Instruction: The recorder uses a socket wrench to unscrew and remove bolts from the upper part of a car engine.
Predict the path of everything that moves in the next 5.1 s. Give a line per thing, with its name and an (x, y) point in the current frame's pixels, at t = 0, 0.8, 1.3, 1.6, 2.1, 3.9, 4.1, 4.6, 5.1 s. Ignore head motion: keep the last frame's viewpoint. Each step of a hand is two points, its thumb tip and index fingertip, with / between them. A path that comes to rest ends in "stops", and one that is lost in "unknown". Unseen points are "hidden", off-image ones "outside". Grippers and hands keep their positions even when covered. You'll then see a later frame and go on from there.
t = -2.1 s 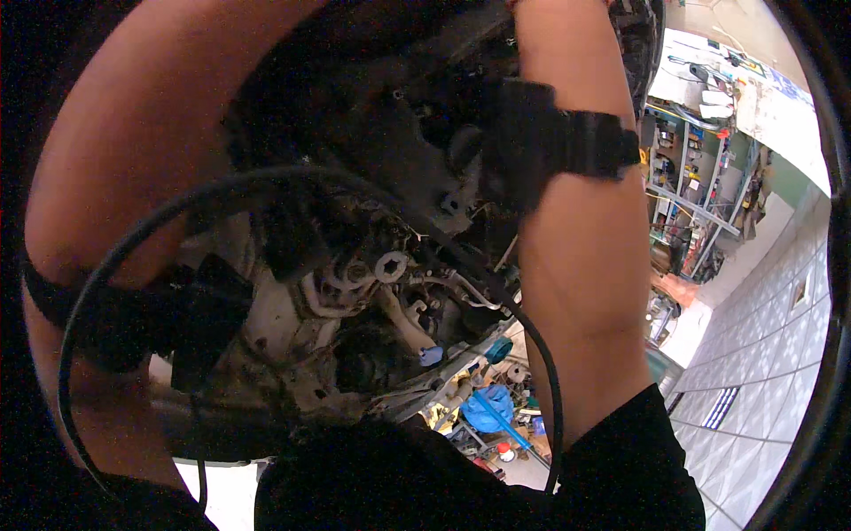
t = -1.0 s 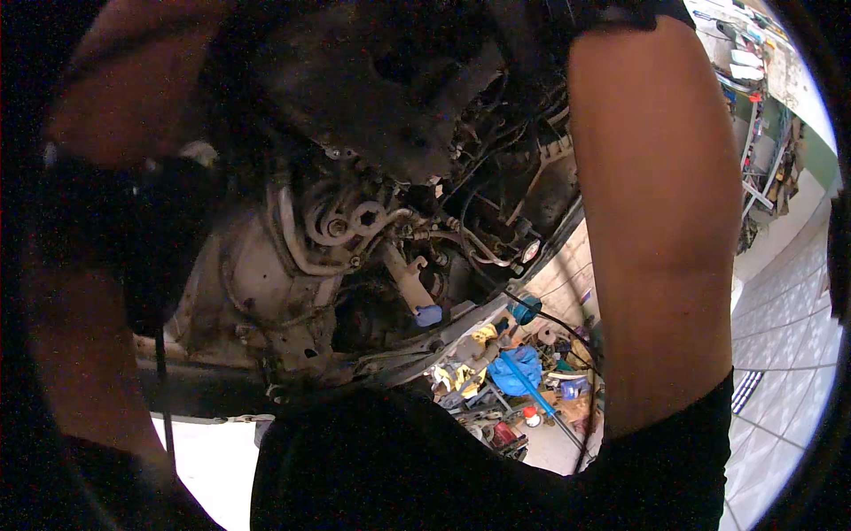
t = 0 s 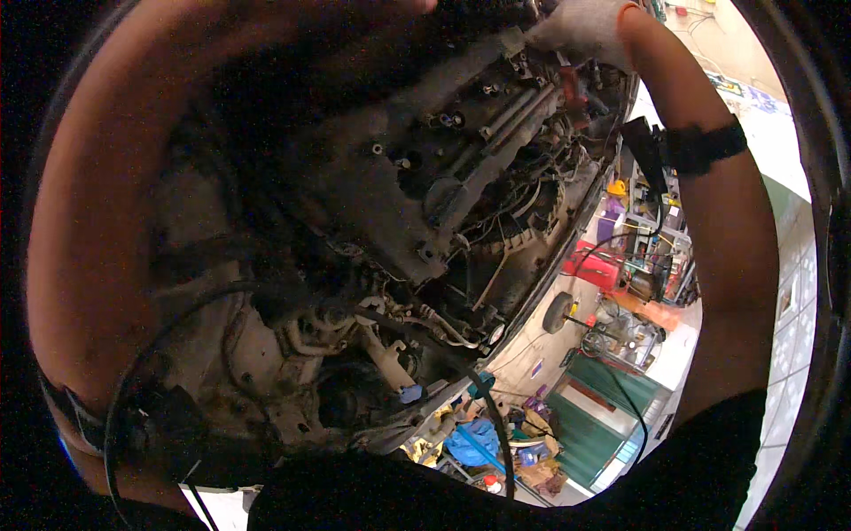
ratchet wrench with orange and black handle: (568, 77) (554, 67) (564, 71) (542, 4) hidden hidden hidden (584, 49) (569, 57)
socket extension bar: hidden hidden (525, 23) (510, 12) hidden hidden hidden hidden hidden
left hand: outside (409, 5)/outside (404, 5)/outside (401, 2)/outside (409, 4)/outside (369, 22)/outside (355, 32)/outside (363, 29)/outside (402, 25)/outside
right hand: (532, 42)/(541, 25) (559, 42)/(555, 30) (527, 26)/(544, 30) (530, 19)/outside outside outside outside (564, 25)/(576, 22) outside

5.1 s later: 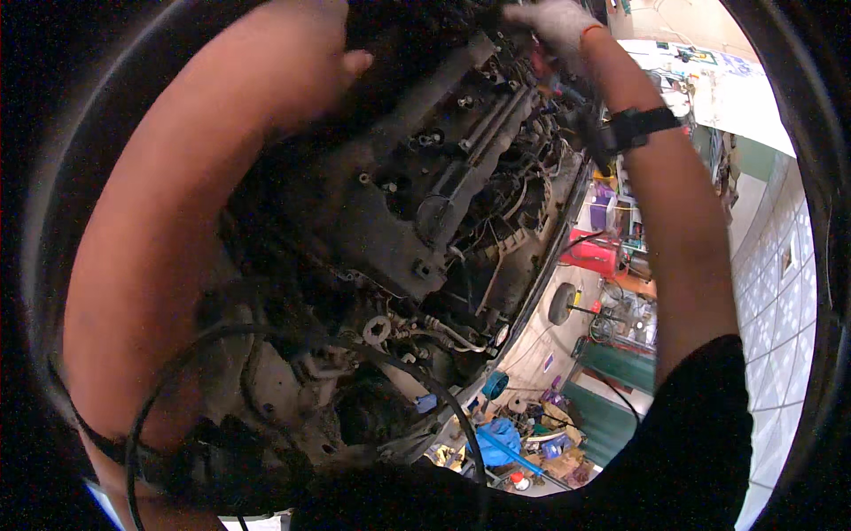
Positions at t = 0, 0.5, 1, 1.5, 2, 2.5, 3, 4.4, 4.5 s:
ratchet wrench with orange and black handle: (537, 58) outside outside (470, 9) outside outside outside outside outside
left hand: (370, 59)/(326, 19) (373, 60)/outside outside (491, 64)/(519, 40) outside outside outside outside outside
right hand: (502, 5)/(503, 1) outside outside (443, 5)/(456, 6) outside (430, 3)/outside (433, 12)/(431, 6) (527, 256)/(553, 259) (527, 257)/(552, 260)

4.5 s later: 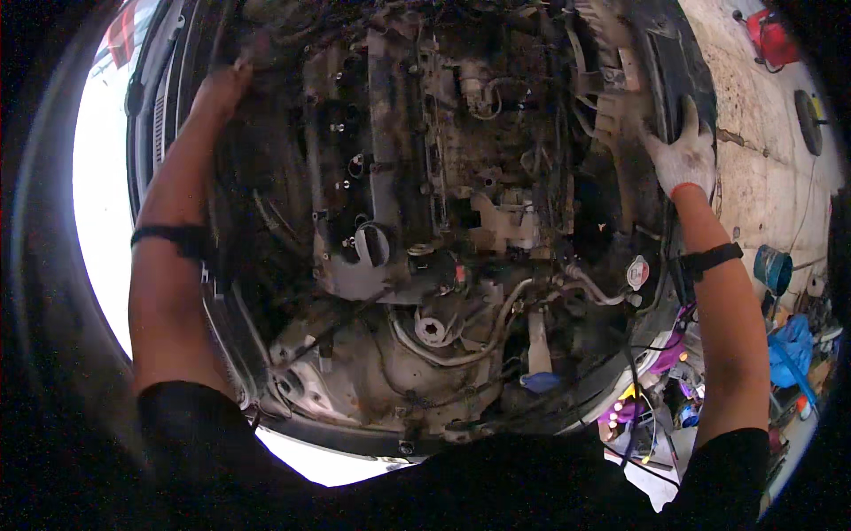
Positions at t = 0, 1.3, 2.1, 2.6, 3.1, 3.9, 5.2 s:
ratchet wrench with orange and black handle: (242, 64) (233, 162) (225, 162) (239, 54) (224, 50) (217, 54) (346, 177)
socket extension bar: hidden (275, 108) (275, 106) (270, 97) (252, 94) (252, 101) hidden
left hand: (252, 83)/(246, 75) (249, 117)/(262, 96) (237, 126)/(248, 107) (245, 90)/(249, 75) (241, 73)/(243, 84) (220, 83)/(216, 90) (354, 135)/(352, 114)

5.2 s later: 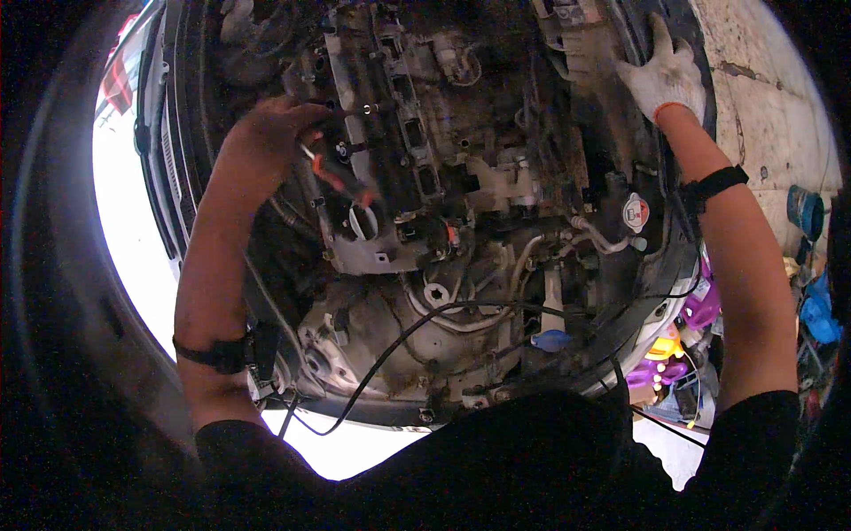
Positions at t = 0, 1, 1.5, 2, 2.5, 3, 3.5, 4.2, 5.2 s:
ratchet wrench with orange and black handle: (323, 165) (308, 192) (315, 170) (294, 53) (307, 57) (331, 357) (493, 503) (663, 445) (342, 406)
socket extension bar: hidden hidden hidden hidden hidden (421, 264) (487, 370) (559, 480) hidden
left hand: (320, 128)/(318, 110) (299, 133)/(326, 112) (301, 133)/(313, 113) (318, 98)/(301, 101) (304, 97)/(282, 92) (312, 383)/(305, 368) (453, 502)/(431, 497) (555, 491)/(550, 473) (332, 412)/(344, 404)
right hand: (624, 56)/(659, 12) (624, 57)/(659, 16) (620, 53)/(659, 16) (620, 52)/(660, 16) (622, 53)/(659, 15) (616, 57)/(653, 16) (626, 282)/(602, 219) (632, 458)/(633, 422) (550, 443)/(548, 410)

